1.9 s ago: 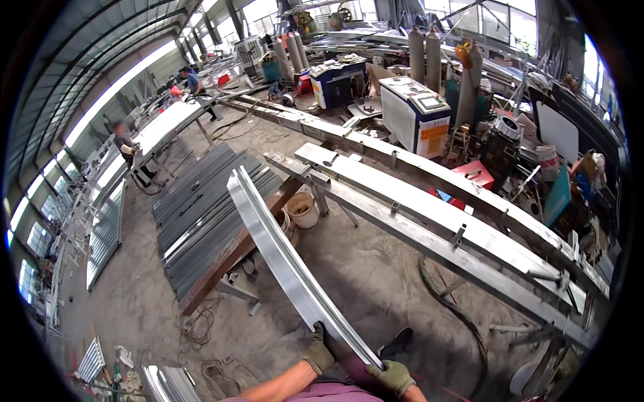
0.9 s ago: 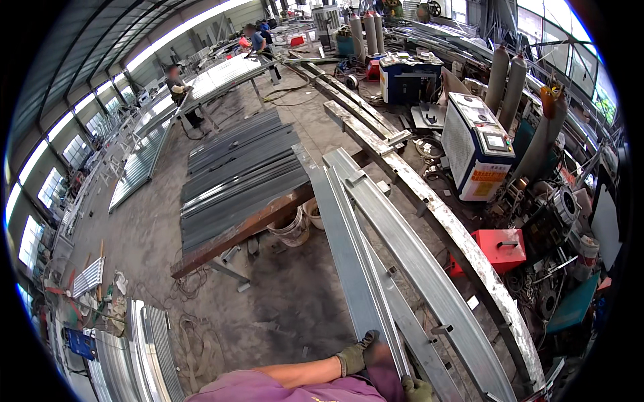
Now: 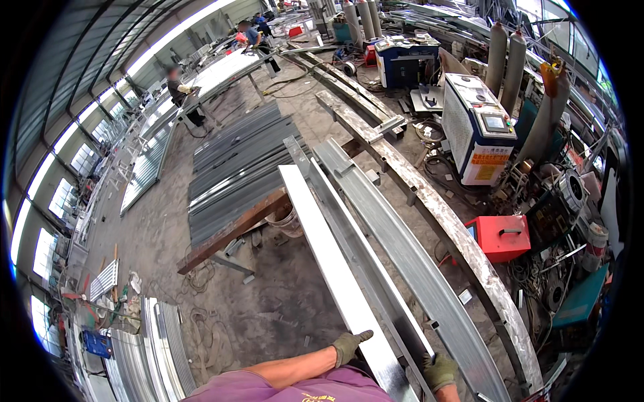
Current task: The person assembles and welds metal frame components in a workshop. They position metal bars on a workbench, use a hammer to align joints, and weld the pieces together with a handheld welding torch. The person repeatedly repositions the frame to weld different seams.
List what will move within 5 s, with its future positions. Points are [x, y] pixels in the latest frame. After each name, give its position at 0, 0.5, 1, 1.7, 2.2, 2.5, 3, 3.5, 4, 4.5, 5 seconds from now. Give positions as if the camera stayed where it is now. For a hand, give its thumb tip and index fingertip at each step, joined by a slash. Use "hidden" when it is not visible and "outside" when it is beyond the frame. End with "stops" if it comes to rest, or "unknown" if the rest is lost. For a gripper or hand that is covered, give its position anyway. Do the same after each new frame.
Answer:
long galvanized steel bar: [387, 286] [389, 289] [423, 362] [413, 356] [417, 354] [376, 323] [376, 323] [376, 323] [376, 323] [376, 323] [445, 383]
long galvanized steel bar: [344, 291] [336, 297] [366, 367] [359, 364] [365, 359] [380, 357] [394, 360] [371, 319] [382, 323] [404, 364] [430, 389]
left hand: [373, 330]/[361, 341] [361, 330]/[358, 335] [344, 320]/[345, 326] [336, 315]/[339, 325] [345, 314]/[348, 321] [355, 312]/[355, 318] [383, 325]/[375, 328] [401, 335]/[389, 345] [402, 335]/[395, 346] [388, 333]/[386, 327] [428, 377]/[439, 368]
right hand: [425, 356]/[433, 361] [430, 354]/[437, 359] [415, 357]/[416, 357] [417, 362]/[416, 361] [414, 371]/[431, 362] [389, 391]/[402, 379] [412, 387]/[416, 379] [416, 400]/[421, 393] [413, 394]/[419, 390] [408, 382]/[408, 380] outside

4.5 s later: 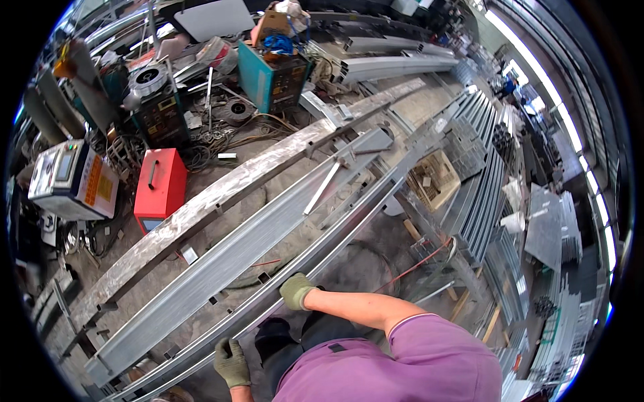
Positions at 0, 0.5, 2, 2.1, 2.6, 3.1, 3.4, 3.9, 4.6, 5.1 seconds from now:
long galvanized steel bar: [264, 295] [291, 253] [336, 207] [338, 209] [345, 204] [350, 208] [346, 209] [343, 216] stops
long galvanized steel bar: [268, 311] [298, 269] [346, 221] [348, 223] [357, 220] [362, 220] [361, 222] [356, 227] stops
short metal channel piece: hidden hidden [424, 178] [424, 178] [422, 181] [418, 189] [424, 172] [399, 165] [393, 172] [393, 170]
left hand: [233, 341]/[228, 340] [281, 279]/[271, 268] [342, 211]/[333, 206] [344, 213]/[336, 208] [353, 207]/[334, 203] [355, 211]/[348, 205] [362, 205]/[352, 201] [366, 205]/[358, 200] stops
right hand: [290, 297]/[290, 295] [347, 296]/[344, 293] [423, 195]/[426, 197] [418, 194]/[423, 196] [415, 184]/[422, 183] [420, 192]/[417, 196] [426, 181]/[421, 184] [395, 180]/[394, 179] [389, 186]/[390, 186] [390, 185]/[389, 183]

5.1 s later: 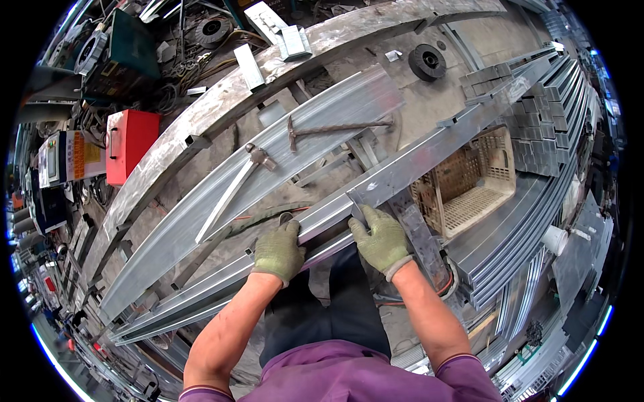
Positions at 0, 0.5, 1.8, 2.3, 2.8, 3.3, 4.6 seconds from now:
long galvanized steel bar: [245, 265] [249, 266] [276, 238] [276, 237] [293, 229] [299, 229] [299, 225]
long galvanized steel bar: [252, 287] [255, 290] [280, 269] [280, 272] [283, 272] [287, 269] [287, 266]
left hand: [301, 247]/[297, 229] [306, 253]/[296, 228] [306, 231]/[305, 203] [313, 229]/[313, 203] [342, 218]/[344, 187] stops
right hand: [354, 222]/[363, 208] [358, 225]/[365, 212] [356, 240]/[366, 220] [358, 235]/[361, 216] [352, 227]/[362, 215] [351, 227]/[363, 214] [353, 218]/[359, 208]

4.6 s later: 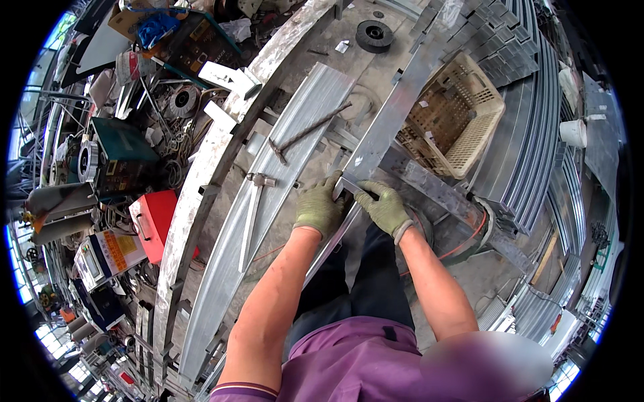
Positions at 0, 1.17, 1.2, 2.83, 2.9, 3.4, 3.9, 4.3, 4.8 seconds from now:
long galvanized steel bar: [314, 221] [312, 217] [313, 217] [276, 249] [277, 249] [284, 238] [304, 235] stops
long galvanized steel bar: [318, 259] [312, 264] [312, 264] [297, 278] [298, 278] [298, 268] [306, 273] [312, 266] [314, 264]
silver handheld welding torch: [463, 191] [463, 191] [463, 191] [461, 192] [460, 191] [495, 178] [537, 281] [512, 236] [434, 238]
left hand: [348, 196]/[337, 173] [338, 195]/[333, 172] [338, 195]/[333, 172] [287, 232]/[274, 217] [288, 232]/[274, 218] [309, 219]/[296, 206] [333, 209]/[319, 205] stops
right hand: [355, 195]/[358, 186] [360, 194]/[356, 185] [361, 195]/[356, 185] [468, 209]/[467, 206] [468, 210]/[468, 209] [490, 220]/[495, 221] [510, 278]/[514, 274] [479, 260]/[488, 248] [412, 265]/[420, 254]

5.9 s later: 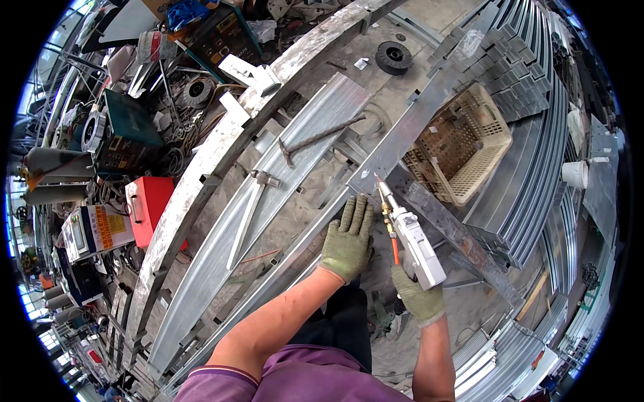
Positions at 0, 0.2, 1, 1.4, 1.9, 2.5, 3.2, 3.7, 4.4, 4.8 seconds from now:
long galvanized steel bar: [287, 261] [282, 264] [290, 263] [278, 274] [276, 273] [276, 267] [286, 258] stops
long galvanized steel bar: [302, 276] [298, 277] [298, 278] [287, 283] [289, 283] [291, 275] [302, 267] [299, 272] stops
silver handheld welding torch: [413, 241] [405, 233] [390, 179] [385, 189] [384, 193] [385, 197] [431, 201] [410, 246] [394, 244] [390, 242]
left hand: [369, 240]/[368, 204] [367, 244]/[369, 208] [366, 244]/[370, 212] [335, 242]/[322, 214] [323, 236]/[315, 219] [353, 240]/[346, 212] [354, 234]/[358, 200] stops
right hand: [398, 270]/[404, 253] [392, 265]/[397, 245] [389, 215]/[381, 203] [392, 225]/[385, 218] [393, 226]/[384, 220] [392, 230]/[380, 221] [415, 232]/[417, 220] [396, 276]/[402, 260] [376, 277]/[382, 255] [373, 275]/[381, 254]

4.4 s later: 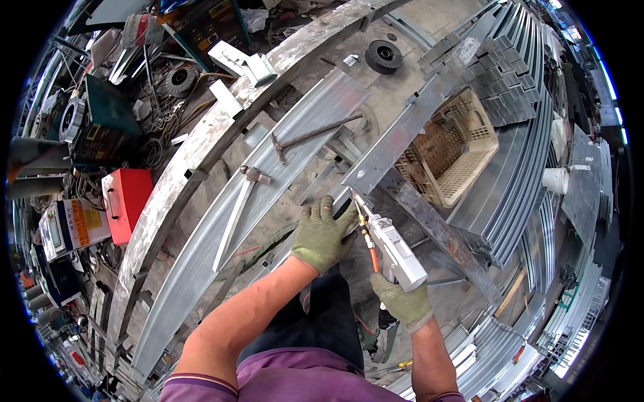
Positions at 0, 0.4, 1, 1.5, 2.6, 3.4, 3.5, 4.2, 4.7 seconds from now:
silver handheld welding torch: [392, 246] [390, 245] [389, 243] [391, 244] [395, 249] [389, 256] [395, 260] [422, 272] [466, 264]
left hand: [354, 235]/[353, 203] [353, 235]/[352, 203] [353, 234]/[352, 204] [352, 235]/[350, 204] [354, 235]/[353, 205] [350, 239]/[334, 228] [350, 238]/[333, 227] [349, 237]/[362, 206] [324, 266]/[310, 246]
right hand: [374, 279]/[380, 257] [373, 277]/[380, 256] [373, 274]/[378, 261] [374, 275]/[379, 265] [378, 280]/[384, 271] [377, 286]/[382, 273] [379, 291]/[386, 274] [403, 297]/[408, 289] [443, 284]/[449, 273]

